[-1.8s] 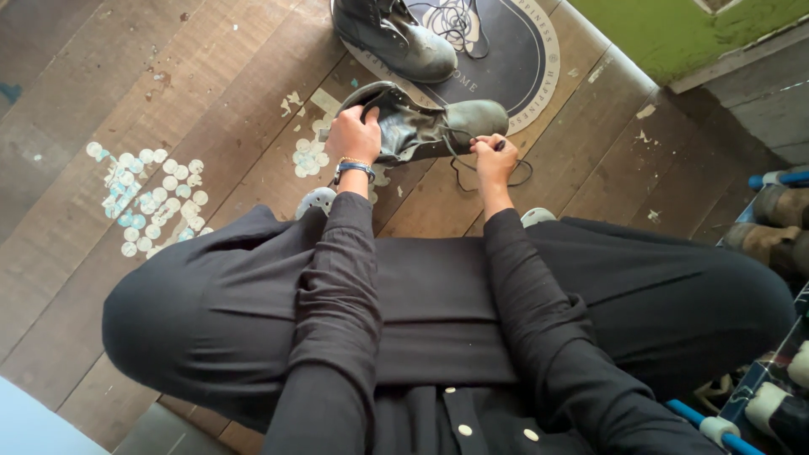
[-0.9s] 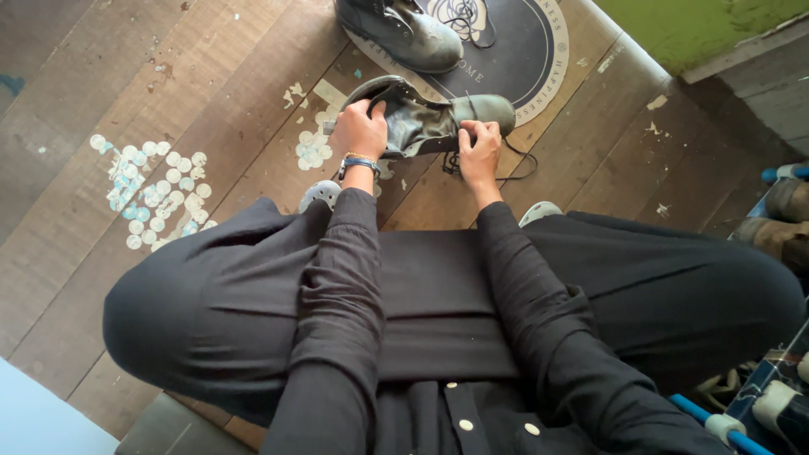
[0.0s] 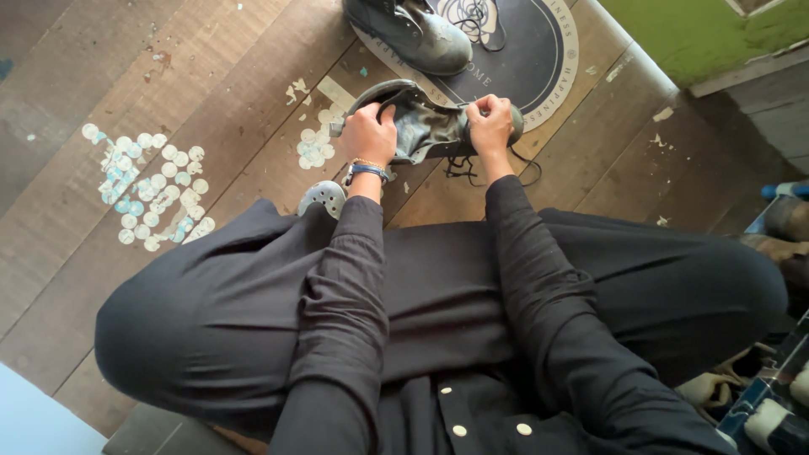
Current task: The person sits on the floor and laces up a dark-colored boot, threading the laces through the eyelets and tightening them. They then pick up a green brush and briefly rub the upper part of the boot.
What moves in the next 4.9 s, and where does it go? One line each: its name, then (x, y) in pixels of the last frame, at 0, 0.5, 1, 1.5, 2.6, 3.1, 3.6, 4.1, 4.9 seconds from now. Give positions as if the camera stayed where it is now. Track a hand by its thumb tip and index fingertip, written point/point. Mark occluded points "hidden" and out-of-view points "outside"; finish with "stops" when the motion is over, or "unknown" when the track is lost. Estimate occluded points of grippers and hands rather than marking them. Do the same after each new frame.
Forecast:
black bootlace: (469, 150) (469, 150) (468, 154) (463, 157) (455, 162) (451, 160) (452, 156) stops
left hand: (391, 106)/(383, 110) (389, 106)/(381, 107) (388, 108)/(380, 107) (385, 111)/(377, 112) (371, 117)/(364, 117) (367, 117)/(360, 120) (365, 116)/(358, 119) (367, 115)/(359, 121) (369, 110)/(361, 113)
right hand: (471, 106)/(476, 111) (466, 113)/(469, 114) (474, 112)/(472, 117) (471, 118)/(468, 124) (463, 115)/(459, 119) (462, 114)/(458, 120) (465, 122)/(461, 120) (462, 112)/(452, 114) (462, 115)/(455, 119)

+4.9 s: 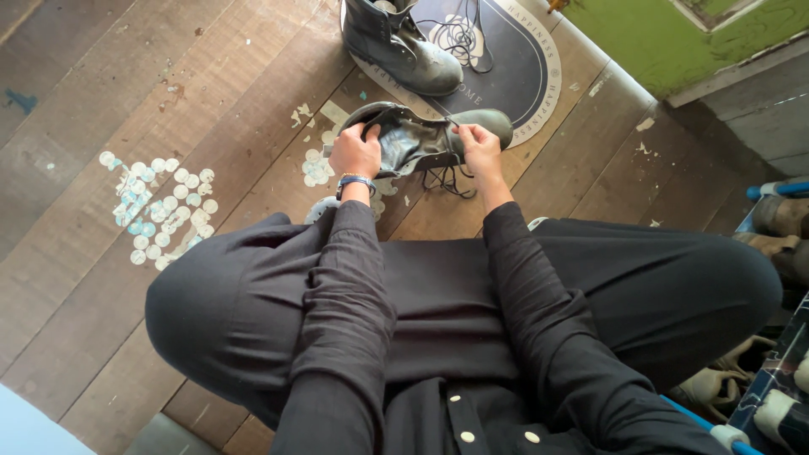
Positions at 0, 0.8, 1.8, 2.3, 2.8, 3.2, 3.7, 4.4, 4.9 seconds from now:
right hand: (462, 127)/(455, 131) (461, 130)/(459, 124) (472, 133)/(468, 127) (454, 139)/(461, 130) (458, 146)/(458, 134) (454, 137)/(459, 136) (463, 129)/(459, 122) (472, 126)/(468, 134) (450, 144)/(455, 140)

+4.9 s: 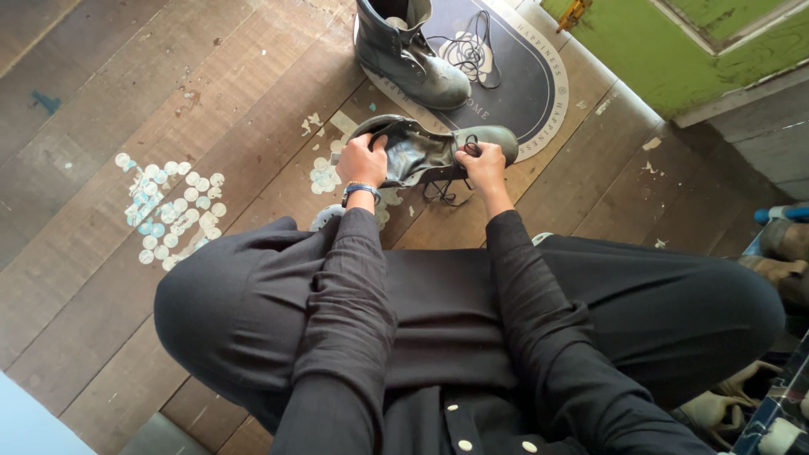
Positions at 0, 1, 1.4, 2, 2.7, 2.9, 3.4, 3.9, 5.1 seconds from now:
right hand: (459, 152)/(464, 148) (472, 139)/(471, 140) (478, 135)/(478, 133) (472, 139)/(471, 136) (462, 155)/(468, 148) (461, 156)/(469, 150) (468, 150)/(468, 150) (460, 145)/(466, 153) (474, 146)/(470, 153)

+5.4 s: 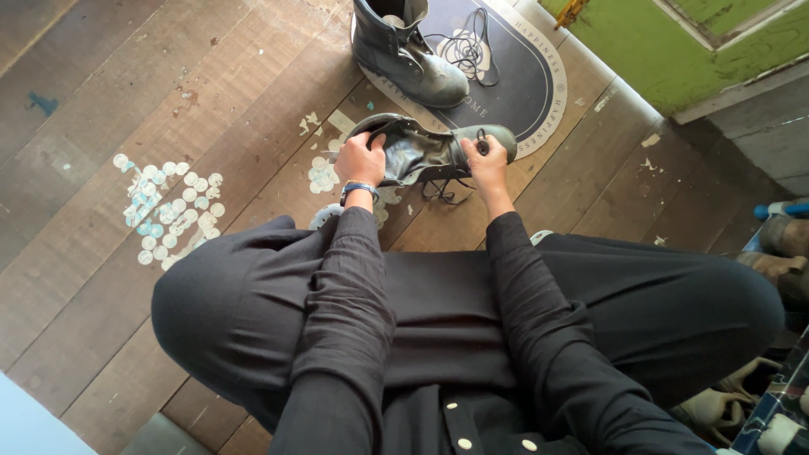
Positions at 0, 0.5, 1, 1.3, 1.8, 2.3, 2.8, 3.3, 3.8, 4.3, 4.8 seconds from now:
right hand: (464, 139)/(471, 148) (467, 147)/(469, 156) (470, 150)/(466, 151) (480, 150)/(477, 149) (478, 143)/(480, 145) (463, 149)/(464, 150) (467, 147)/(466, 148) (474, 154)/(468, 156) (481, 156)/(480, 157) (487, 106)/(484, 100) (468, 137)/(457, 135)

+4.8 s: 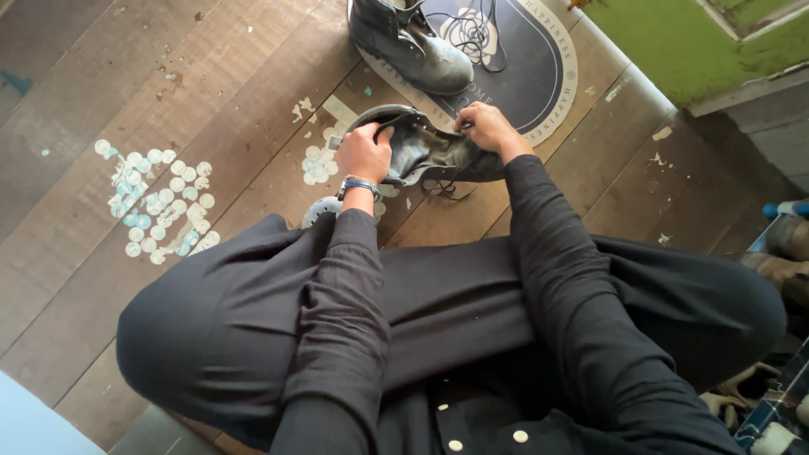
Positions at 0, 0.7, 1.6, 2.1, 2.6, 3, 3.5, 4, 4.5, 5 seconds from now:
black bootlace: (453, 162) (457, 149) (456, 143) (459, 143) (459, 145) (459, 145) (456, 145) stops
right hand: (468, 128)/(457, 126) (478, 121)/(485, 101) (451, 151)/(457, 156) (463, 145)/(458, 144) (465, 146)/(460, 144) (465, 148)/(460, 144) (462, 146)/(458, 141) (463, 142)/(458, 138) (463, 141)/(457, 138) (467, 134)/(461, 132)

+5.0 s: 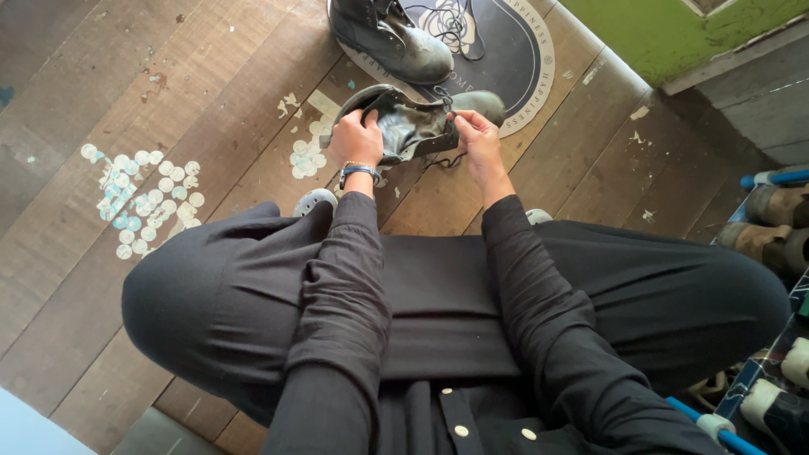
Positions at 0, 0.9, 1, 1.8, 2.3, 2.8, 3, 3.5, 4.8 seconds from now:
black bootlace: (450, 123) (448, 128) (447, 128) (458, 144) (459, 148) (449, 132) (449, 135) stops
left hand: (374, 110)/(367, 116) (376, 111)/(369, 115) (375, 112)/(368, 115) (390, 105)/(382, 108) (377, 107)/(369, 116) (357, 109)/(360, 126) (360, 107)/(359, 123) (360, 106)/(355, 116) (365, 104)/(357, 112)
right hand: (458, 117)/(452, 116) (443, 139)/(445, 127) (443, 154)/(443, 136) (470, 164)/(462, 160) (471, 175)/(463, 177) (454, 155)/(451, 158) (453, 159)/(447, 156) (457, 164)/(446, 158) (439, 159)/(436, 162)

